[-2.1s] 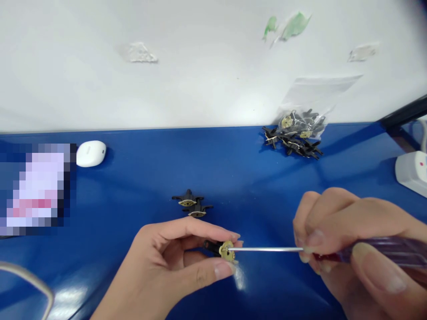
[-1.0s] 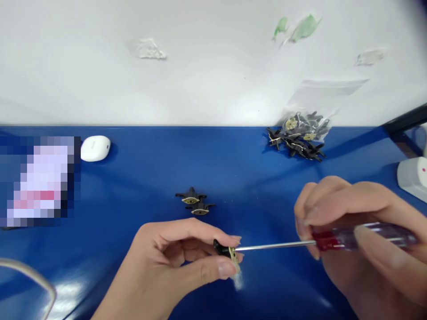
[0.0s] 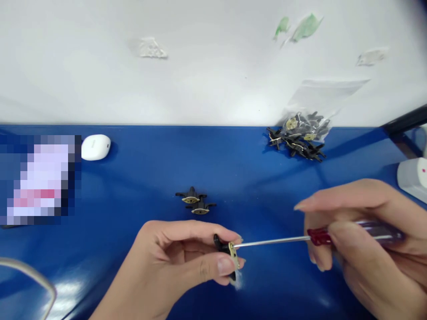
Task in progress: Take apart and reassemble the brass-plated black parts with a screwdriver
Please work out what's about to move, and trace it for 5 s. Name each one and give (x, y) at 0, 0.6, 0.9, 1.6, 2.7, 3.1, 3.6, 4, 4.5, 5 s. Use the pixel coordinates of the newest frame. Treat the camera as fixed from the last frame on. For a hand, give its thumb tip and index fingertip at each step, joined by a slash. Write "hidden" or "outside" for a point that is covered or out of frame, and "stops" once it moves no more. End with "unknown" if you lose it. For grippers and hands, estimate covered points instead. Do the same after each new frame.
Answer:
screwdriver with red and purple handle: (315, 236) (304, 226) (302, 226) (303, 229) (293, 218) (287, 219) (286, 218) (286, 187) (271, 190) (278, 186)
black part with brass plate: (228, 249) (228, 246) (226, 246) (227, 244) (222, 236) (217, 234) (220, 237) (212, 223) (213, 222) (240, 273)
left hand: (244, 260)/(238, 243) (242, 260)/(238, 240) (241, 257)/(237, 239) (239, 257)/(235, 234) (235, 246)/(235, 234) (228, 240)/(236, 233) (224, 234)/(234, 233) (221, 230)/(221, 215) (218, 221)/(219, 203) (251, 274)/(263, 265)
right hand: (310, 216)/(299, 212) (319, 212)/(295, 212) (318, 210)/(289, 201) (309, 214)/(284, 204) (292, 207)/(278, 207) (290, 205)/(272, 203) (283, 201)/(264, 207) (287, 185)/(274, 183) (274, 195)/(267, 193) (278, 190)/(271, 184)

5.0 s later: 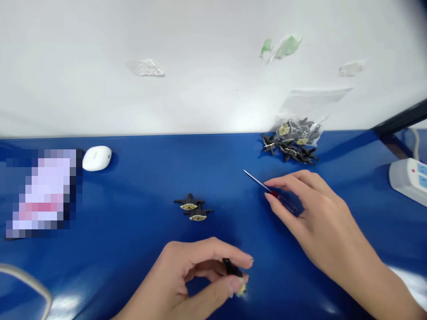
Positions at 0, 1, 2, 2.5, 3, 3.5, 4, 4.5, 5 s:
screwdriver with red and purple handle: (272, 191) (249, 173) stops
black part with brass plate: (236, 276) (222, 241) (236, 198) (236, 187) (237, 187) (237, 187) (236, 187) (239, 193) (242, 195)
left hand: (246, 277)/(258, 268) (220, 245)/(216, 194) (198, 223)/(195, 185) (194, 208)/(196, 192) (189, 207)/(196, 193) (189, 203)/(195, 193) (194, 205)/(198, 199) (188, 201)/(193, 196) (192, 196)/(198, 190)
right hand: (272, 195)/(266, 189) (241, 252)/(225, 221) (249, 205)/(243, 199) (247, 190)/(243, 184) unknown

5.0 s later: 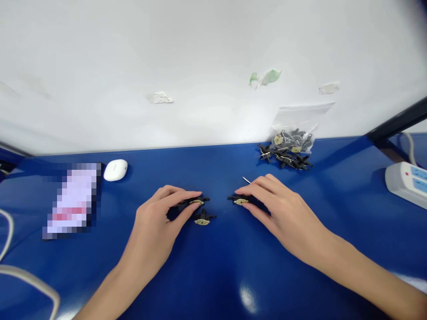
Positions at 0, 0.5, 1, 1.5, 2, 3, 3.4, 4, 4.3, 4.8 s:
black part with brass plate: (196, 200) (219, 196) (223, 195) stops
black part with brass plate: (203, 219) (203, 219) (203, 219) (203, 219) (203, 217) (208, 218) (209, 219) (218, 224) (221, 224) (229, 214)
left hand: (197, 200)/(202, 195) (221, 197)/(228, 195) (225, 199)/(229, 189) (215, 222)/(200, 200) (204, 223)/(208, 211) (211, 222)/(219, 214) (209, 223)/(215, 218) (214, 226)/(224, 209) (218, 227)/(226, 207) (213, 224)/(221, 205)
right hand: (247, 201)/(236, 196) (248, 197)/(242, 193) (249, 199)/(243, 193) (250, 197)/(244, 189) (250, 199)/(243, 190) (248, 197)/(240, 189) (250, 199)/(242, 190) (229, 227)/(227, 221) (229, 223)/(228, 223) (238, 216)/(238, 215)

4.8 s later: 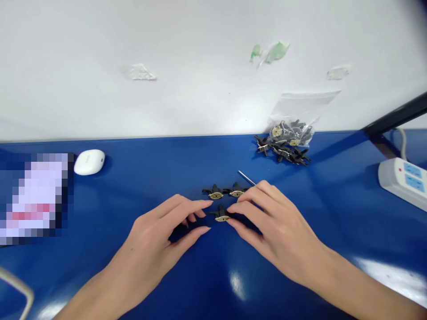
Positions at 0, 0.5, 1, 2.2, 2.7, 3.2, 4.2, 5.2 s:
black part with brass plate: (222, 214) (227, 208) (228, 205) stops
left hand: (204, 226)/(213, 206) (203, 225)/(214, 207) (203, 226)/(214, 210) (204, 224)/(213, 214) (204, 225)/(213, 217) stops
right hand: (232, 217)/(231, 216) (238, 211)/(237, 209) (241, 207)/(238, 207) (239, 207)/(237, 206) (238, 208)/(238, 207) (239, 208)/(237, 206) (242, 204)/(238, 200) (244, 202)/(239, 198)

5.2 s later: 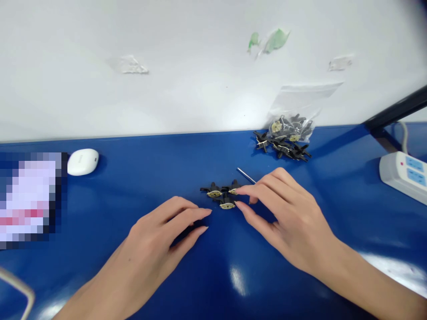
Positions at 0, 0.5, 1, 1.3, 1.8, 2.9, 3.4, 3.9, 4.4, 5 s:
screwdriver with red and purple handle: (250, 178) (250, 178) (250, 178) (250, 178) (250, 178) (250, 178) (250, 178) (270, 186) (270, 179) (269, 181)
left hand: (201, 227)/(213, 217) (201, 227)/(213, 216) (200, 225)/(219, 207) (200, 226)/(218, 206) (202, 224)/(218, 203) (197, 222)/(217, 213) (189, 218)/(209, 216) (187, 221)/(209, 212) stops
right hand: (244, 200)/(238, 196) (245, 200)/(238, 196) (241, 203)/(234, 197) (240, 205)/(235, 199) (237, 209)/(233, 204) (247, 198)/(240, 191) (264, 184)/(264, 181) (270, 188)/(276, 194) (270, 184)/(267, 182) (270, 185)/(267, 183)

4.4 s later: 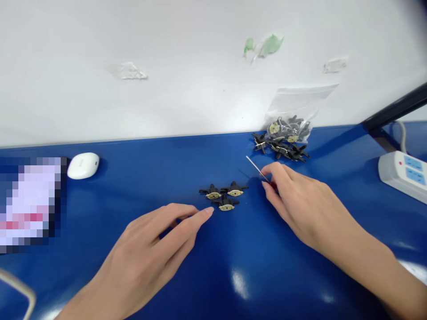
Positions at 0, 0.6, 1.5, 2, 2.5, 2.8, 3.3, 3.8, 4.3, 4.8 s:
screwdriver with red and purple handle: (268, 180) (267, 182) (267, 185) (267, 187) (263, 189) stops
left hand: (186, 224)/(208, 213) (186, 225)/(210, 212) (187, 225)/(209, 212) (189, 224)/(210, 212) (191, 225)/(210, 212) (190, 224)/(210, 211) (195, 222)/(212, 203) (204, 233)/(221, 200) (211, 239)/(220, 195) (212, 237)/(222, 195)
right hand: (268, 186)/(265, 184) (269, 186)/(266, 184) (267, 187)/(265, 186) (266, 188)/(263, 184) (262, 189)/(261, 184) (262, 189)/(261, 183) (259, 189)/(258, 179) (258, 188)/(255, 178) (252, 196)/(233, 184) (250, 193)/(232, 185)

